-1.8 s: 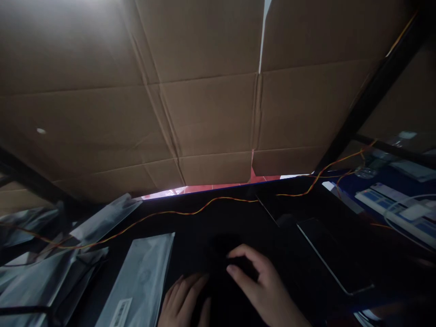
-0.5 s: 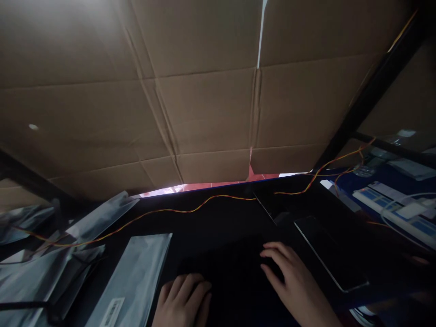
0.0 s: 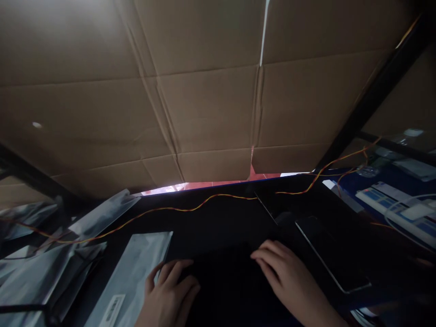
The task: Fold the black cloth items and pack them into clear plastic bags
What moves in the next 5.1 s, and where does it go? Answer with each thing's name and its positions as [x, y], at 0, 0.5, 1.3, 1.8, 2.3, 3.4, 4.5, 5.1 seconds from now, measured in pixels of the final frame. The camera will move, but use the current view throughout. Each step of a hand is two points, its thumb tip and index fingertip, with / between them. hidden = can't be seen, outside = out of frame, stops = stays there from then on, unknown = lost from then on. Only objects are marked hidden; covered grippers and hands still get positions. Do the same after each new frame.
black cloth: [225, 282] [223, 269] [222, 270] [230, 270] [228, 272] [226, 265] [218, 267] [227, 271]
left hand: [193, 285]/[198, 285] [194, 263]/[204, 259] [194, 305]/[199, 304] unknown
right hand: [261, 258]/[250, 262] [248, 239]/[246, 234] [268, 311]/[243, 272] [286, 291]/[272, 260] [276, 262]/[265, 245] [254, 278]/[246, 247] [242, 219]/[235, 221] [282, 296]/[267, 270]

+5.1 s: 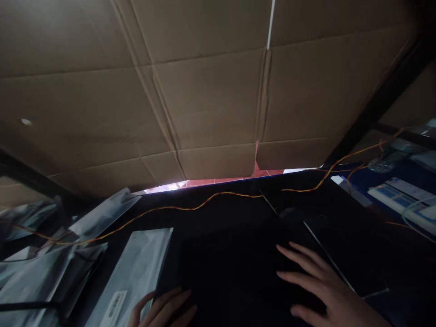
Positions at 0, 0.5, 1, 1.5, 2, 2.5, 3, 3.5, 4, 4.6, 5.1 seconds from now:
black cloth: [232, 272] [234, 274] [236, 266] [240, 267] [230, 266] [230, 268] [241, 266] [239, 269] [219, 276] [227, 271] [230, 270]
right hand: [290, 300]/[274, 272] [290, 249]/[281, 246] [265, 259]/[254, 252] [294, 250]/[300, 250] [260, 279]/[251, 256] [250, 276]/[236, 252] [282, 246]/[275, 234] [276, 250]/[282, 252] [235, 262]/[222, 264] [244, 286]/[232, 266] [259, 287]/[235, 281]

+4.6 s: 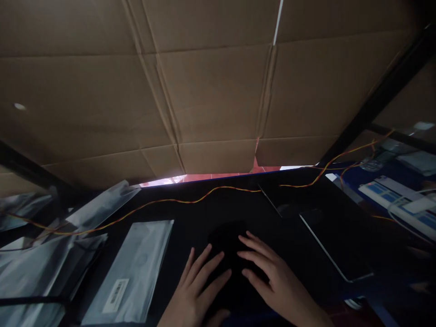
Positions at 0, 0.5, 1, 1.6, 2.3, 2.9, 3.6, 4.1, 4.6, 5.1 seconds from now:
black cloth: [229, 259] [231, 258] [231, 255] [237, 256] [232, 256] [236, 257] [242, 280] [239, 274] [233, 282] [220, 280]
clear plastic bag with barcode label: [134, 270] [134, 270] [134, 270] [134, 270] [164, 268] [190, 277] [196, 277] [203, 282] [195, 281] [201, 279]
left hand: [224, 299]/[232, 271] [217, 276]/[225, 278] [236, 290]/[230, 291] [229, 266]/[235, 238] [178, 276]/[182, 276] [166, 276]/[172, 276] [202, 270]/[207, 276] [212, 278]/[220, 287] [209, 290]/[211, 255] [228, 326]/[222, 255]
right hand: [245, 272]/[234, 254] [258, 273]/[236, 267] [256, 272]/[242, 277] [255, 263]/[238, 251] [251, 264]/[236, 260] [220, 304]/[210, 290] [272, 299]/[254, 278] [231, 307]/[217, 299] [228, 313]/[208, 296] [197, 310]/[187, 277]

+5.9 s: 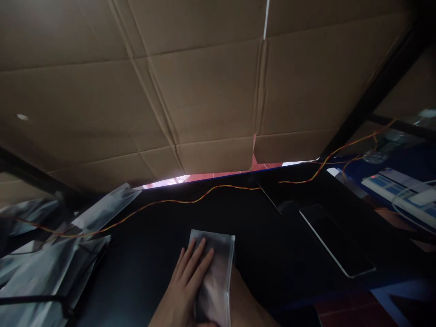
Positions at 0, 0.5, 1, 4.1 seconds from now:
black cloth: [213, 280] [213, 276] [212, 276] [229, 250]
clear plastic bag with barcode label: [211, 278] [210, 277] [211, 276] [127, 265]
left hand: outside/[211, 253] [222, 326]/[213, 252] [219, 247]/[224, 230] [220, 261]/[221, 237]
right hand: [192, 311]/[191, 281] [227, 302]/[212, 285] [249, 246]/[239, 243] [245, 260]/[230, 242]

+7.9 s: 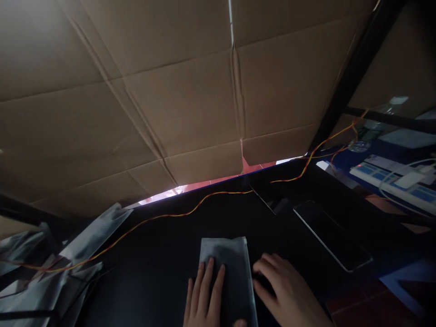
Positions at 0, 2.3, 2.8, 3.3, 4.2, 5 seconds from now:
black cloth: [226, 283] [242, 276] [229, 281] [219, 273] [219, 282] [221, 274]
clear plastic bag with barcode label: [225, 283] [126, 291] stops
left hand: [236, 304]/[220, 268] [204, 304]/[208, 282] [197, 310]/[201, 307] [197, 299]/[214, 292] [189, 279]/[182, 251] [207, 308]/[213, 269]
right hand: [256, 275]/[248, 272] [284, 257]/[271, 245] [266, 271]/[250, 276] [246, 264]/[232, 230] outside/[239, 264] [241, 272]/[228, 249]

